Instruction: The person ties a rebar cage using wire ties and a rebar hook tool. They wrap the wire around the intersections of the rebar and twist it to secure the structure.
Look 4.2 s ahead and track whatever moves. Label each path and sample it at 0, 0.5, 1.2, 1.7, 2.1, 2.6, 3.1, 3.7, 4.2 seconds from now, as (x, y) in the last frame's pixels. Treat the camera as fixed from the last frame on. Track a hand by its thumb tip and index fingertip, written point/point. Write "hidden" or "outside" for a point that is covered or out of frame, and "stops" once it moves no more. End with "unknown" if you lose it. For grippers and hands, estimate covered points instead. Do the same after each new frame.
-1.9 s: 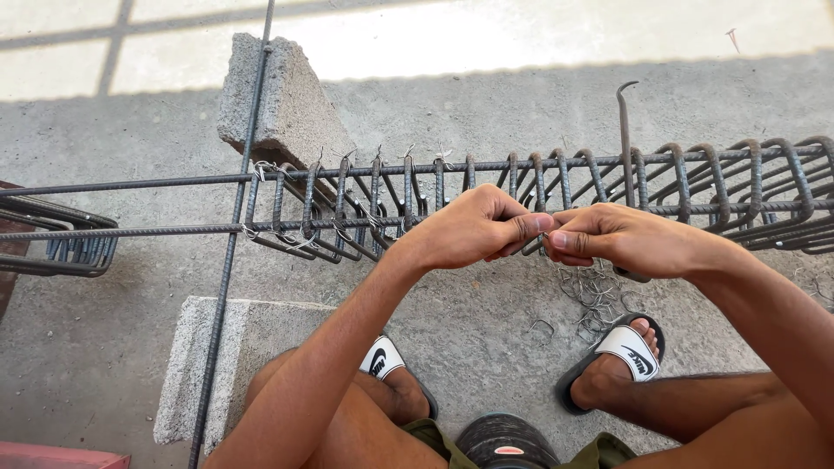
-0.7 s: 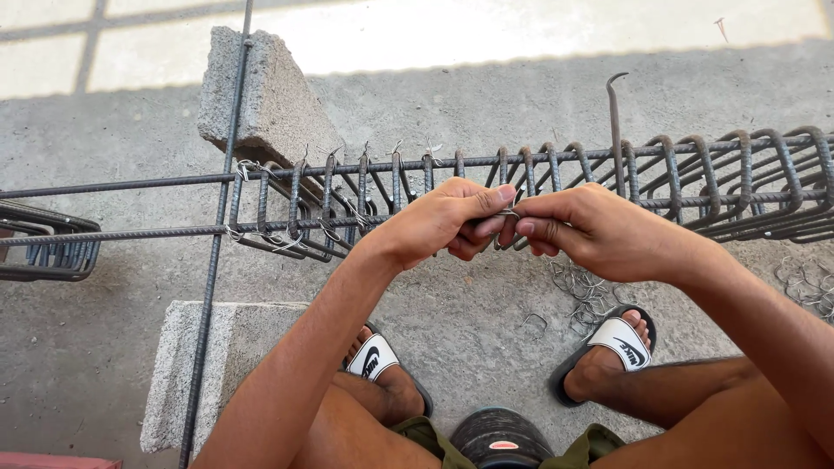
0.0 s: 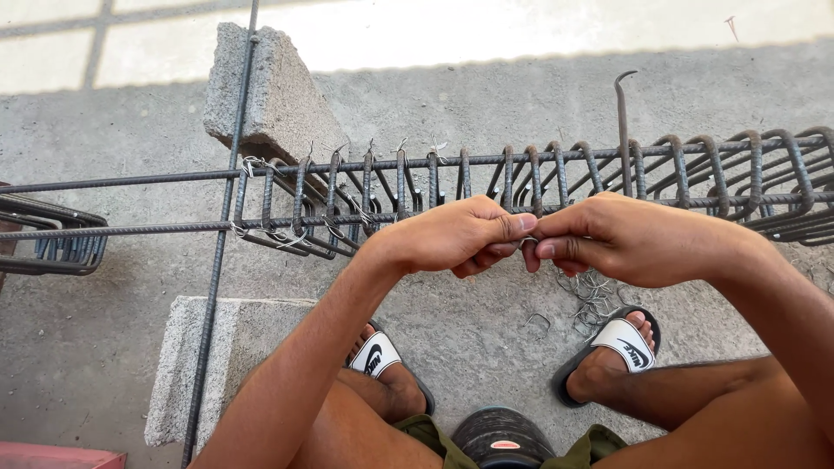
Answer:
thin silver tie wire: (528, 238) (532, 234) (518, 250) (498, 227) (493, 218) (500, 235) (509, 212) (511, 208) (509, 203)
left hand: (533, 219)/(483, 248) (527, 209)/(513, 268) (522, 236)/(480, 277) (497, 208)/(476, 258) (494, 195)/(483, 247) (498, 212)/(474, 254) (506, 189)/(476, 233) (505, 184)/(487, 234) (496, 177)/(470, 234)
right hand: (542, 254)/(549, 277) (560, 245)/(557, 256) (521, 249)/(544, 286) (508, 238)/(525, 237) (514, 219)/(531, 217) (533, 248)/(532, 247) (523, 223)/(537, 221) (533, 224)/(539, 217) (539, 219)/(551, 217)

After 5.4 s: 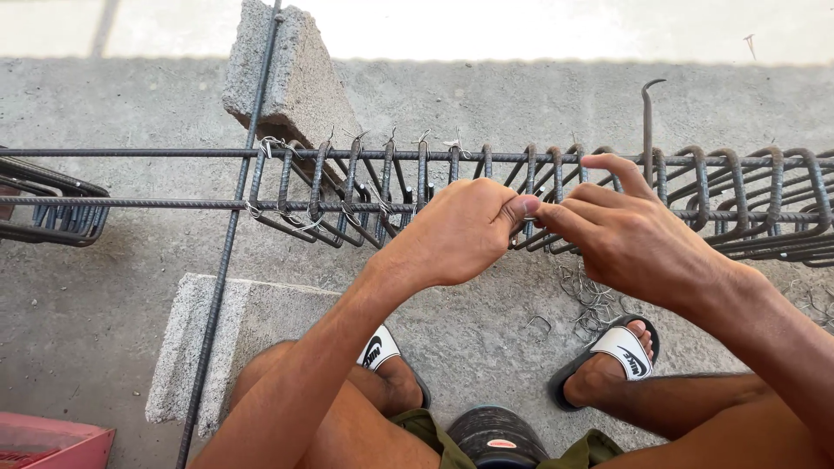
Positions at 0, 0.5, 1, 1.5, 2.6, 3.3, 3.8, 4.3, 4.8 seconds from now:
thin silver tie wire: (532, 216) (531, 206) (543, 224) (554, 219) (539, 302) (541, 229) (544, 199) (541, 204) (533, 201)
left hand: (531, 200)/(498, 251) (525, 177)/(511, 248) (543, 198)/(500, 239) (547, 190)/(504, 244) (536, 295)/(503, 318) (530, 215)/(514, 269) (524, 195)/(522, 218) (519, 185)/(511, 226) (516, 176)/(502, 223)
right hand: (585, 223)/(534, 208) (605, 210)/(554, 196) (557, 222)/(564, 216) (574, 211)/(579, 213) (551, 265)/(560, 278) (561, 210)/(575, 222) (597, 212)/(573, 201) (607, 229)/(572, 219) (550, 223)/(566, 224)

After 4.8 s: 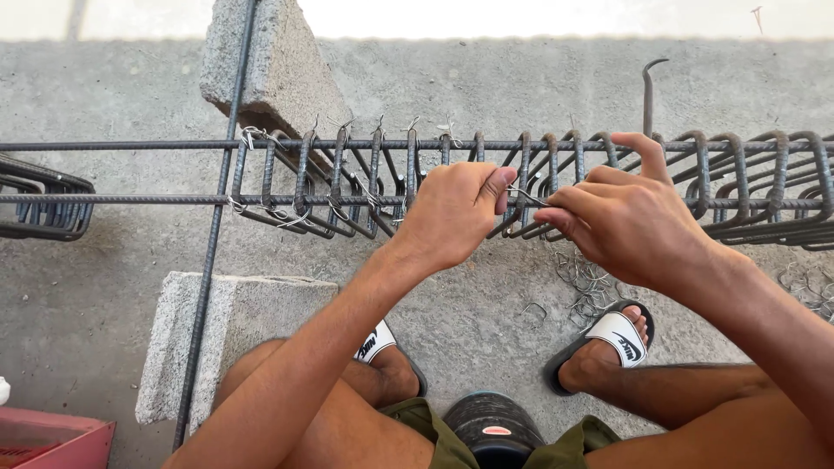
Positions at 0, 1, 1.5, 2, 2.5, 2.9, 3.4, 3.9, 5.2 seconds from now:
thin silver tie wire: (526, 195) (524, 173) (535, 170) (527, 173) (524, 162) (515, 154) (530, 152) (539, 155) (497, 152)
left hand: (508, 170)/(495, 219) (496, 153)/(485, 197) (505, 148)/(508, 182) (495, 124)/(511, 164) (490, 119)/(506, 155) (480, 117)/(501, 151) (496, 135)/(512, 156) (520, 141)/(509, 168) (467, 106)/(481, 148)
right hand: (544, 217)/(560, 218) (560, 197)/(562, 217) (571, 197)/(548, 220) (560, 220)/(538, 241) (559, 187)/(546, 217) (554, 186)/(552, 183) (576, 160)/(569, 173) (578, 169)/(576, 187) (537, 180)/(538, 184)

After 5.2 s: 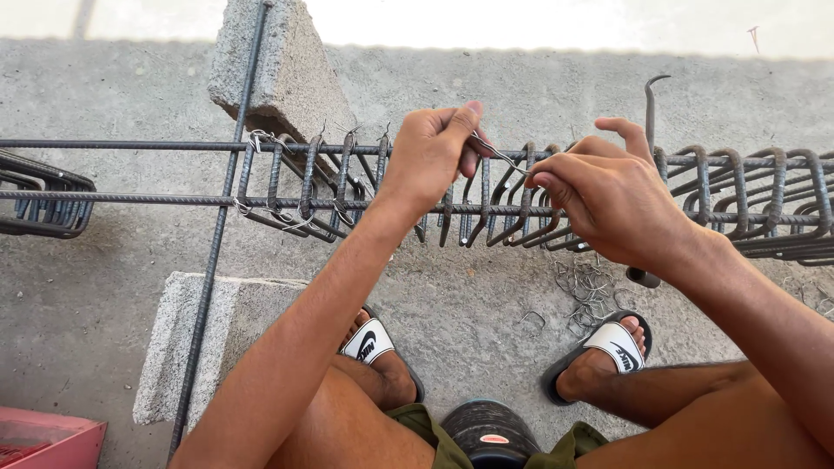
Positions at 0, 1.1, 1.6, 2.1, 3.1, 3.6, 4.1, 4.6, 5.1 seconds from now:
thin silver tie wire: (503, 156) (482, 124) (443, 139) (472, 268) (463, 225) (470, 219) (472, 217) (475, 214) (481, 202)
left hand: (476, 111)/(487, 152) (418, 90)/(447, 154) (409, 78)/(436, 133) (439, 160)/(420, 178) (448, 174)/(444, 167) (445, 173)/(440, 168) (462, 215)/(467, 209) (485, 216)/(456, 190) (481, 197)/(448, 201)
right hand: (542, 185)/(542, 189) (551, 139)/(538, 149) (480, 184)/(486, 189) (497, 296)/(488, 308) (482, 233)/(466, 232) (479, 233)/(467, 256) (479, 221)/(474, 251) (488, 227)/(481, 251) (700, 217)/(706, 210)

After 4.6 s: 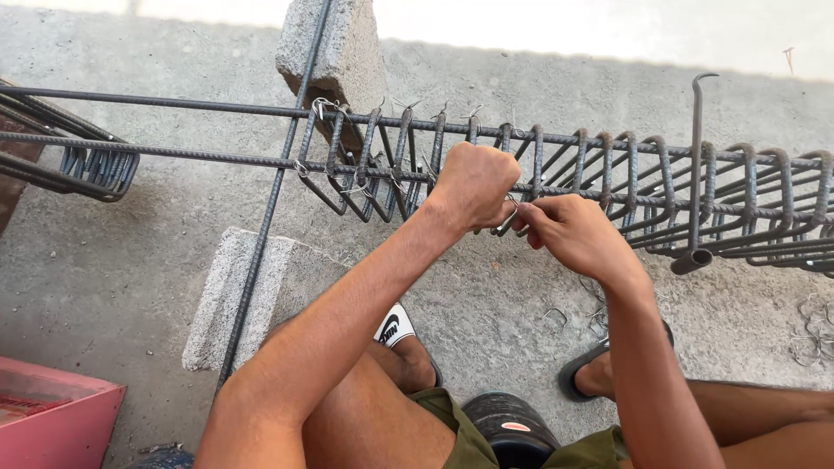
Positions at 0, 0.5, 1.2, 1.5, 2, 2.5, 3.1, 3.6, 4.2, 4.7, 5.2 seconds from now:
thin silver tie wire: (509, 202) (514, 192) hidden hidden hidden hidden hidden hidden (466, 203) stops
steel rebar hook tool: (696, 172) (696, 172) (750, 170) (539, 331) (477, 291) (473, 286) (475, 282) (501, 312) (461, 295) (477, 281) (467, 282)
left hand: (516, 207)/(490, 179) (514, 188)/(482, 189) (507, 170)/(498, 170) (506, 172)/(492, 169) (507, 174)/(491, 171) (508, 176)/(492, 174) (509, 178)/(493, 175) (498, 205)/(498, 208) (510, 218)/(496, 199) (511, 220)/(502, 206) (506, 212)/(500, 203)
right hand: (528, 212)/(517, 237) (740, 216)/(745, 211) (684, 253)/(707, 223) (556, 427)/(533, 383) (471, 383)/(465, 335) (461, 373)/(462, 327) (461, 365)/(464, 321) (495, 369)/(495, 331) (486, 395)/(478, 358) (480, 373)/(478, 349) (476, 379)/(474, 345)

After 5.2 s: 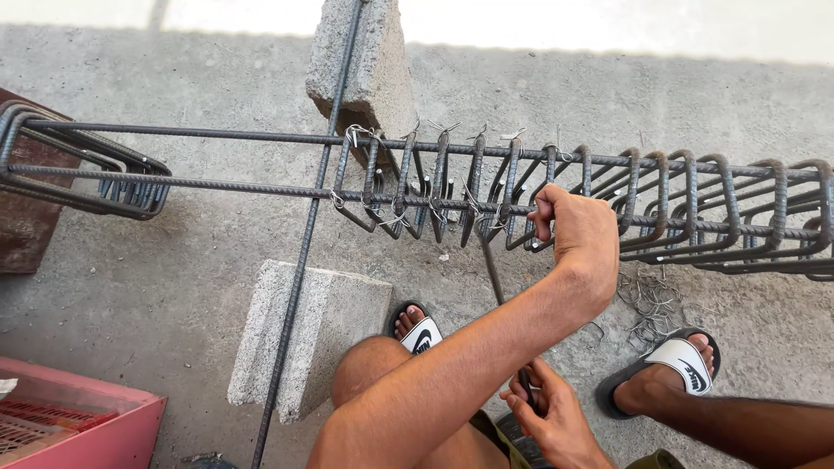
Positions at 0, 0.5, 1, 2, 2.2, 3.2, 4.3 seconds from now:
steel rebar hook tool: (500, 301) (507, 295) (504, 295) (497, 287) (498, 278) (661, 339) (636, 303)
left hand: (543, 231)/(536, 222) (539, 232)/(536, 225) (545, 231)/(539, 224) (558, 237)/(544, 231) (564, 235)/(548, 228) (544, 196)/(538, 191) (529, 184)/(528, 185)
right hand: (513, 401)/(508, 364) (519, 396)/(513, 356) (505, 390)/(499, 362) (501, 386)/(496, 356) (508, 375)/(524, 344) (719, 437)/(736, 382) (684, 394)/(675, 346)

